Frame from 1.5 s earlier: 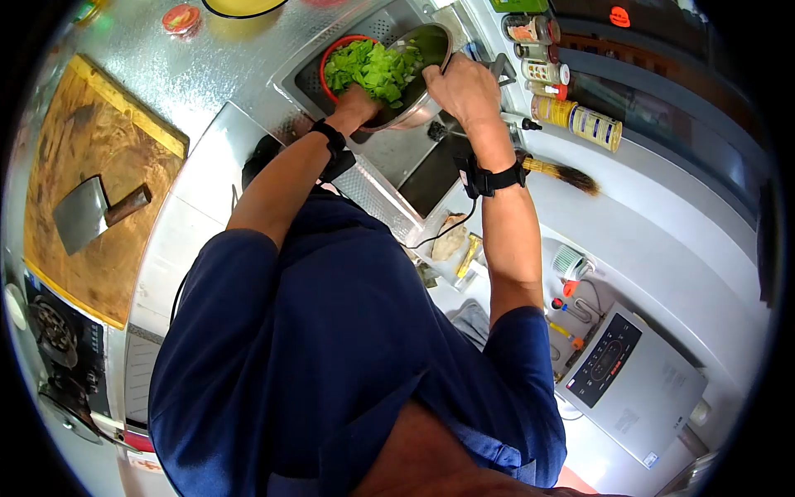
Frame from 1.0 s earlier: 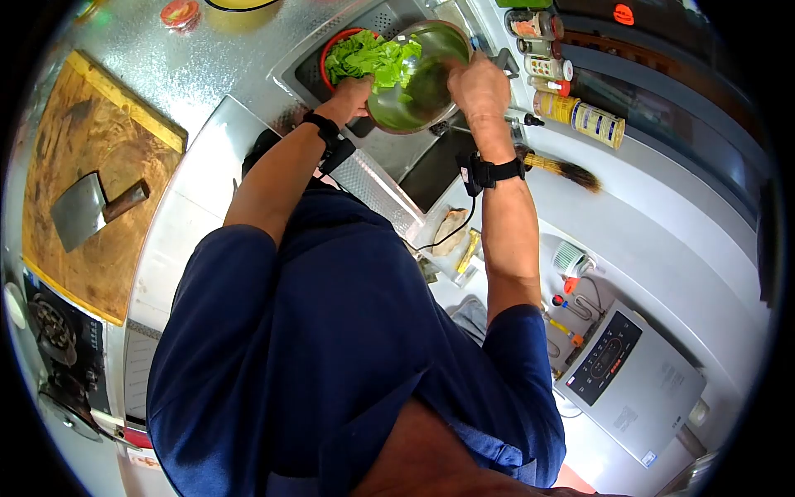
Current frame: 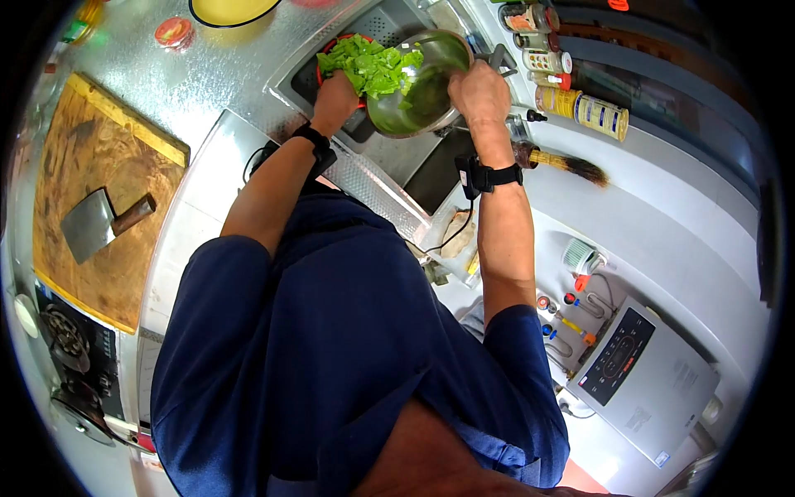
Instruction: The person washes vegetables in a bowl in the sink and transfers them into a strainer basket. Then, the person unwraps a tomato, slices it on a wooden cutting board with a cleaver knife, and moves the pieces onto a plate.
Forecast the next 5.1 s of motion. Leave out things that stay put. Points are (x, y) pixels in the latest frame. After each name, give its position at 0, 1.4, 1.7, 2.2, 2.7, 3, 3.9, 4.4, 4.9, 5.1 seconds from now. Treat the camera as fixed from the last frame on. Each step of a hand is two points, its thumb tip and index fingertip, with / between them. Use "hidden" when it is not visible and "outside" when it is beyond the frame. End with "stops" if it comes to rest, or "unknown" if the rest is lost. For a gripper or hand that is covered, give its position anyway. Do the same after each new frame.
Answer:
chopped green lettuce leaves: (369, 66) (374, 68) (371, 67) (373, 68) (376, 67) (358, 61) (357, 65) (348, 59) (348, 59) (352, 65)
left hand: (350, 88)/(341, 83) (355, 91)/(347, 67) (349, 91)/(348, 73) (347, 83)/(347, 82) (360, 75)/(368, 66) (414, 73)/(425, 63) (417, 85)/(424, 74) (383, 78)/(386, 76) (396, 81)/(400, 77) (414, 97)/(416, 91)
right hand: (458, 73)/(472, 76) (464, 82)/(476, 81) (464, 81)/(475, 79) (461, 79)/(474, 79) (462, 81)/(472, 79) (457, 82)/(468, 79) (462, 83)/(472, 79) stops

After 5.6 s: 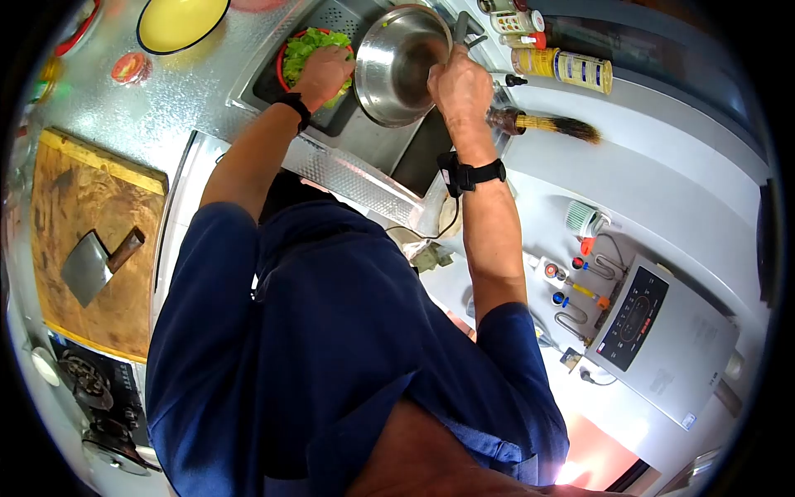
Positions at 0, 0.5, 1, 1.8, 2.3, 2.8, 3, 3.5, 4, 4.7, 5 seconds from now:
stainless steel bowl: (402, 65) (410, 64) (402, 76) (434, 127) (446, 177) (398, 118) (386, 112) stops
left hand: (346, 68)/(348, 65) (347, 69)/(346, 67) (381, 35)/(366, 25) (335, 56)/(332, 51) (329, 65)/(336, 58) (316, 71)/(314, 68) (313, 74)/(308, 73) (312, 74)/(310, 71) (303, 74)/(303, 72) (308, 82)/(309, 82) (317, 68)/(317, 65)
right hand: (439, 65)/(455, 57) (448, 66)/(463, 58) (452, 81)/(461, 72) (491, 158)/(502, 135) (485, 189)/(492, 185) (431, 134)/(436, 134) (411, 140)/(411, 143) (408, 134)/(404, 133) (347, 101)/(346, 99) (328, 95)/(330, 93) (344, 66)/(349, 63)

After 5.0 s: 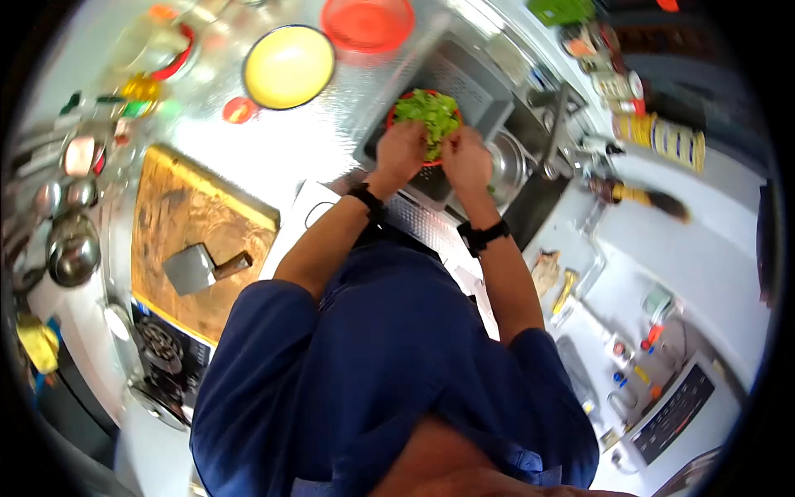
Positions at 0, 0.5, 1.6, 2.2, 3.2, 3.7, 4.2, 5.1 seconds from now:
half tomato: (238, 111) (238, 111) (238, 111) (238, 111) (201, 158) (156, 338) (155, 350) (164, 355)
clear plastic wrap: (240, 112) (240, 112) (240, 112) (240, 112) (201, 158) (155, 338) (155, 351) (161, 370)
left hand: (431, 142)/(432, 139) (437, 157)/(433, 155) (266, 305)/(267, 290) (232, 316)/(233, 302) (207, 332)/(209, 320) (153, 345)/(154, 316) (153, 364)/(150, 335) (164, 368)/(156, 338)
right hand: (456, 145)/(461, 142) (453, 165)/(456, 156) (406, 239)/(409, 229) (253, 187)/(263, 149) (208, 173)/(203, 137) (169, 346)/(128, 327) (160, 349)/(156, 331) (177, 369)/(172, 368)

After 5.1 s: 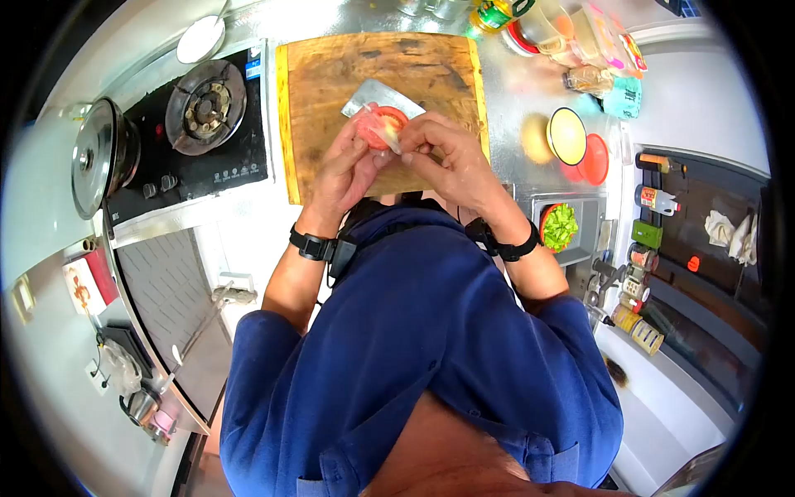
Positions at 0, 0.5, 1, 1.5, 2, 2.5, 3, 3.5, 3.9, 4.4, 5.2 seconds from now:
half tomato: (384, 127) (375, 124) (376, 136) (432, 150) (481, 242) (485, 301) (455, 286) (389, 268) (377, 228) (344, 161) (378, 127)
clear plastic wrap: (380, 129) (366, 149) (402, 95) (540, 238) (493, 357) hidden hidden hidden hidden hidden hidden
cleaver with wooden handle: (379, 99) (379, 99) (379, 99) (379, 99) (379, 99) (379, 99) (379, 99) (379, 99) (379, 99) (393, 116) (426, 125)
left hand: (360, 132)/(378, 106) (363, 139)/(363, 98) (363, 146)/(377, 105) (427, 186)/(440, 128) (476, 255)/(486, 228) (484, 310)/(494, 284) (455, 294)/(460, 270) (424, 267)/(423, 244) (390, 241)/(378, 215) (354, 172)/(335, 151) (384, 138)/(365, 122)
right hand: (409, 156)/(408, 148) (399, 179)/(399, 174) (493, 125)/(491, 114) (556, 258)/(556, 256) (492, 368)/(491, 367) (474, 398)/(473, 396) (479, 391)/(481, 390) (483, 386)/(482, 386) (489, 329)/(491, 326) (428, 160)/(428, 148) (458, 163)/(464, 155)

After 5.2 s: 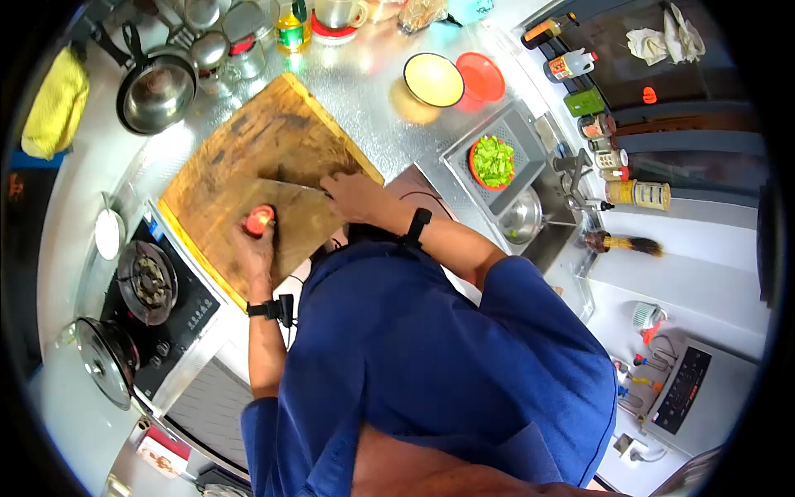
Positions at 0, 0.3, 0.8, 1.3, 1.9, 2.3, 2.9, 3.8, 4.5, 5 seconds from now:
half tomato: (260, 220) (265, 221) (254, 229) (260, 225) (257, 223) (255, 229) (277, 222) (261, 217) stops
cleaver with wooden handle: (296, 185) (294, 187) (279, 197) (285, 198) (287, 196) (294, 199) (309, 206) (298, 215) (294, 215) (283, 212)
right hand: (331, 205)/(332, 192) (335, 197)/(335, 196) (330, 210)/(330, 202) (324, 216)/(328, 203) (326, 216)/(329, 204) (333, 214)/(332, 200) (328, 220)/(324, 205) (322, 227)/(327, 219) stops

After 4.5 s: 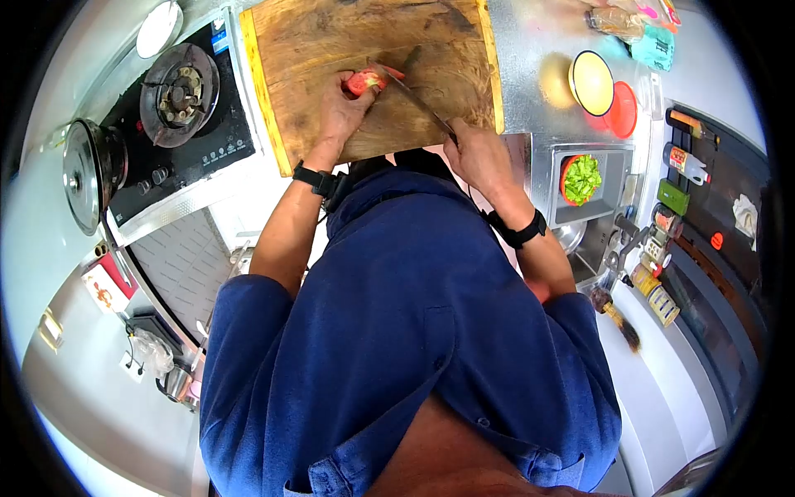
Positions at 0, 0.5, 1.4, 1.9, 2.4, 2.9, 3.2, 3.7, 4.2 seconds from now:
half tomato: (365, 82) (363, 85) (358, 90) stops
cleaver with wooden handle: (417, 103) (409, 93) (394, 91) (395, 95) (397, 104) (391, 105) (401, 109) (394, 105) (380, 94)
left hand: (375, 89)/(357, 75) (367, 96)/(353, 78) (360, 97)/(347, 93) (348, 96)/(344, 91) (338, 93)/(337, 95) (343, 102)/(345, 112) (347, 103)/(352, 114) (354, 106)/(354, 115) (352, 104)/(343, 107)
right hand: (448, 136)/(453, 132) (446, 134)/(452, 132) (430, 129)/(436, 124) (432, 134)/(438, 131) (433, 139)/(441, 135) (424, 138)/(431, 131) (437, 146)/(445, 140) (430, 143)/(436, 135) (421, 134)/(429, 130)

